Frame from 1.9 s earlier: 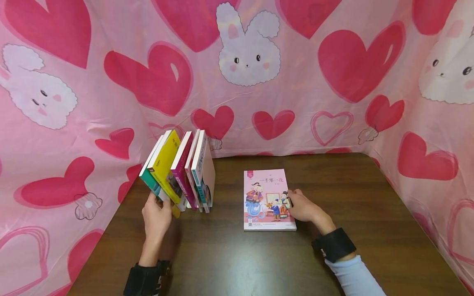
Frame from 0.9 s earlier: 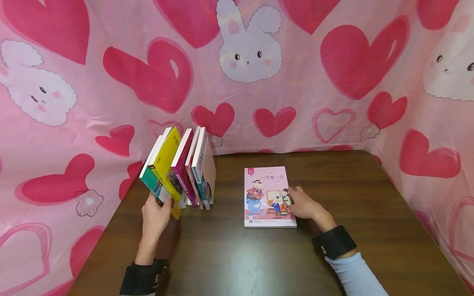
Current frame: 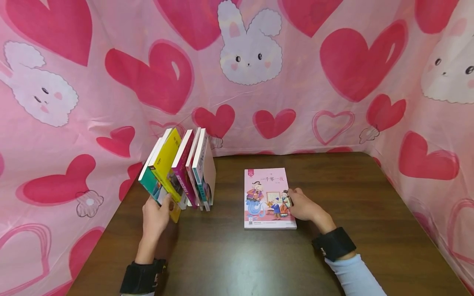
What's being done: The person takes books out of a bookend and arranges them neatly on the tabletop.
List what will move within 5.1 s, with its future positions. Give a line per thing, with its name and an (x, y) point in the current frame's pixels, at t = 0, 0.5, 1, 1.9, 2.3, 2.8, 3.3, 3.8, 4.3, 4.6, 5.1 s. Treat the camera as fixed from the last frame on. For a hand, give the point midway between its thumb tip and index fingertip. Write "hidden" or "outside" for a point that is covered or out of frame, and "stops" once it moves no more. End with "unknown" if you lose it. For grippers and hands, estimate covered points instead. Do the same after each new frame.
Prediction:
teal and mustard illustrated book: (156, 184) (155, 186) (155, 187) (153, 189) (152, 192) (151, 195) (150, 198) (148, 202) (147, 206) (146, 208) (144, 212)
left hand: (163, 191) (161, 191) (158, 193) (154, 198) (153, 202) (150, 205) (147, 210) (145, 216) (143, 221) (143, 224) (141, 230)

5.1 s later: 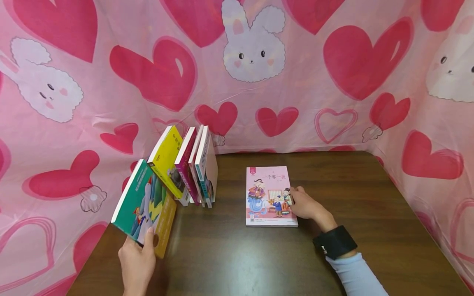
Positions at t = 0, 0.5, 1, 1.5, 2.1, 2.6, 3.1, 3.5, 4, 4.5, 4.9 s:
teal and mustard illustrated book: (147, 208) (148, 212) (152, 212) (158, 211) (164, 210) (167, 211) (173, 211) (179, 210) (187, 210) (194, 206) (197, 204)
left hand: (143, 225) (144, 229) (148, 229) (154, 228) (160, 227) (164, 227) (168, 227) (173, 226) (181, 225) (188, 220) (190, 216)

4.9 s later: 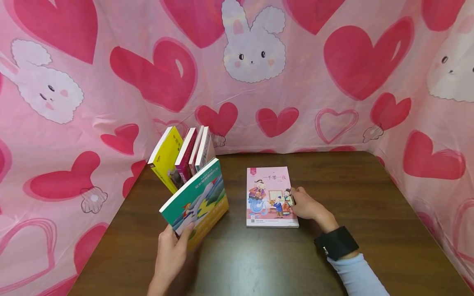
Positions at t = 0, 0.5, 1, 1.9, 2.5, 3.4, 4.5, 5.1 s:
teal and mustard illustrated book: (197, 205) (202, 201) (206, 200) (213, 198) (219, 198) (227, 196) (240, 191) (246, 189)
left hand: (191, 217) (195, 212) (197, 210) (201, 206) (205, 202) (208, 201) (213, 191) (219, 190)
right hand: (292, 200) (292, 200) (291, 197) (245, 185) (245, 187) (253, 185) (263, 185) (268, 184)

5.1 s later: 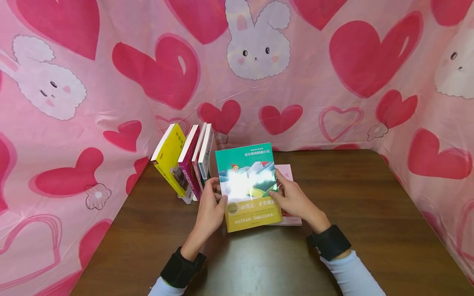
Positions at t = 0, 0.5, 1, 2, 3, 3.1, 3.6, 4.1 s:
teal and mustard illustrated book: (249, 187) (255, 186) (260, 185) (271, 185) (274, 188) stops
left hand: (222, 188) (229, 186) (236, 185) (247, 182) (251, 186) stops
right hand: (271, 182) (275, 183) (281, 183) (288, 184) (291, 188) (291, 188) (291, 190) (290, 193)

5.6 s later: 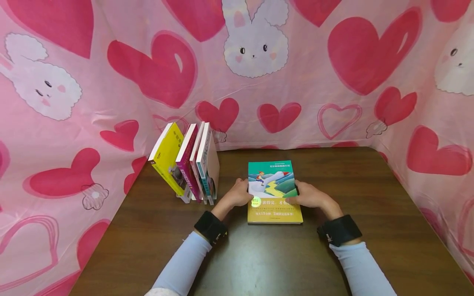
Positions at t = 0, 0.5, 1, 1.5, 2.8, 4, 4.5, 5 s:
left hand: (253, 191) (251, 189) (253, 192) (247, 190) (191, 197) (171, 178) stops

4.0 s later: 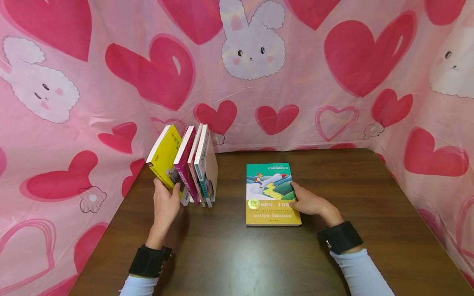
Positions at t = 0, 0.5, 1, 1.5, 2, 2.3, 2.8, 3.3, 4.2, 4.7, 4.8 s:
bright yellow book: (168, 164) (168, 164) (168, 165) (164, 169) (164, 169) (163, 171) (162, 172) (164, 172) (166, 174) stops
left hand: (168, 181) (168, 181) (169, 183) (165, 187) (165, 187) (164, 189) (164, 188) (166, 185) (169, 190) stops

